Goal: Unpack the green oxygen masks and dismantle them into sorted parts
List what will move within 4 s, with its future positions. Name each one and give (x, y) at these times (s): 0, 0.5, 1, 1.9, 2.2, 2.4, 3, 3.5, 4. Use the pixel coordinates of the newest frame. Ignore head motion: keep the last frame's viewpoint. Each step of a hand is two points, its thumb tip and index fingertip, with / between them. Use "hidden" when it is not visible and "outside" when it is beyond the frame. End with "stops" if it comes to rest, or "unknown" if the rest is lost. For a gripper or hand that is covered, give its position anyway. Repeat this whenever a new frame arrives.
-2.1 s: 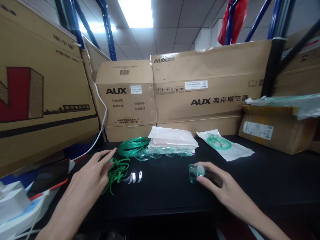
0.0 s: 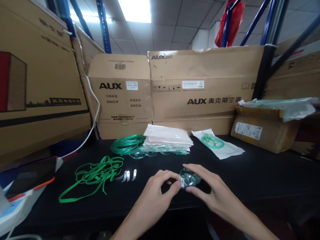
translucent green oxygen mask: (190, 179) (190, 182) (190, 186) (190, 178) (189, 179) (189, 178) (186, 178) (192, 151) (193, 149)
curved metal nose clip: (182, 182) (184, 185) (185, 186) hidden hidden hidden (148, 183) (142, 176) (142, 176)
left hand: (180, 182)/(183, 183) (180, 189)/(186, 188) (183, 184)/(184, 186) outside unknown
right hand: (188, 187)/(182, 167) (189, 191)/(180, 170) (186, 188)/(177, 176) (189, 181)/(182, 173) (189, 182)/(182, 173) (188, 183)/(182, 173) (187, 184)/(184, 173) (190, 154)/(189, 149) (193, 153)/(190, 150)

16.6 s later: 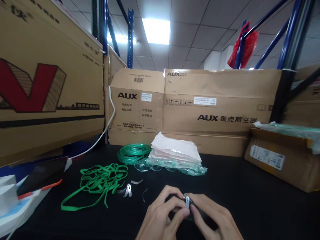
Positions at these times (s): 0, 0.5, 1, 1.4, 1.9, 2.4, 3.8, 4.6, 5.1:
translucent green oxygen mask: (193, 206) (199, 207) (194, 200) (208, 190) (208, 172) stops
curved metal nose clip: (187, 203) (192, 206) (175, 202) (150, 195) (150, 195) (150, 195) (150, 195) (149, 191) (173, 221)
left hand: (186, 208)/(188, 217) (187, 212)/(190, 217) (167, 205)/(171, 210) (178, 224)/(180, 205) (207, 235)/(200, 221) (208, 238)/(198, 230) outside/(200, 230) (145, 193)/(147, 190) (174, 196)/(174, 200)
right hand: (190, 209)/(180, 196) (194, 211)/(186, 196) (192, 205)/(190, 194) (210, 193)/(203, 185) (213, 173)/(205, 167) (181, 201)/(171, 199) (200, 209)/(190, 195) (199, 205)/(189, 192) (195, 203)/(187, 188)

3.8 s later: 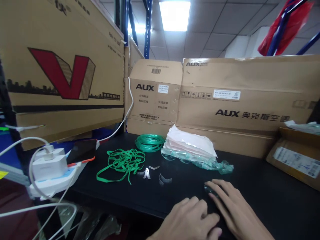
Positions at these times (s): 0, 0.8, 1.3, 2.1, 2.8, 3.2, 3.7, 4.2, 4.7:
curved metal nose clip: (166, 180) (166, 175) (190, 204) (188, 193) hidden hidden (201, 178) (205, 181) (207, 183)
translucent green oxygen mask: (210, 190) (211, 188) (208, 188) (200, 186) (201, 191) (202, 191) (210, 190) (208, 193) (206, 195)
left hand: (220, 227)/(215, 217) (163, 176)/(164, 174) (191, 183)/(191, 186) (184, 197)/(190, 196) (195, 181)/(196, 191) (192, 180)/(195, 190) (202, 174)/(194, 178) (209, 174)/(203, 182) (212, 176)/(209, 187)
right hand: (215, 199)/(205, 185) (215, 195)/(205, 182) (210, 192)/(202, 178) (204, 195)/(196, 173) (202, 198)/(198, 180) (202, 198)/(198, 180) (203, 195)/(205, 181) (201, 199)/(201, 168) (213, 183)/(216, 189)

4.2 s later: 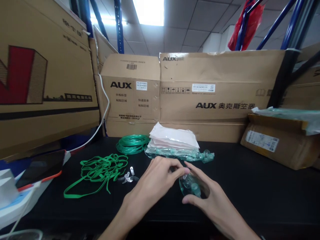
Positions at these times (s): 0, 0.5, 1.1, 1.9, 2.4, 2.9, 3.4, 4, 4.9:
curved metal nose clip: (186, 175) (187, 177) (187, 194) (183, 187) (185, 187) (178, 183) (179, 188) (180, 191) (180, 188)
translucent green oxygen mask: (190, 186) (187, 189) (186, 193) (186, 190) (189, 188) (182, 185) (182, 187) (184, 192) (185, 190)
left hand: (189, 168)/(185, 176) (191, 170)/(189, 181) (187, 193)/(186, 201) (184, 190)/(184, 197) (186, 191)/(185, 193) (178, 186)/(179, 186) (175, 190)/(182, 190) (179, 194)/(183, 196) (173, 190)/(179, 191)
right hand: (182, 194)/(183, 163) (192, 176)/(195, 181) (192, 190)/(195, 198) (184, 196)/(179, 183) (183, 198)/(189, 182) (180, 187)/(181, 180) (179, 190)/(181, 188) (182, 186)/(185, 191) (181, 192)/(180, 192)

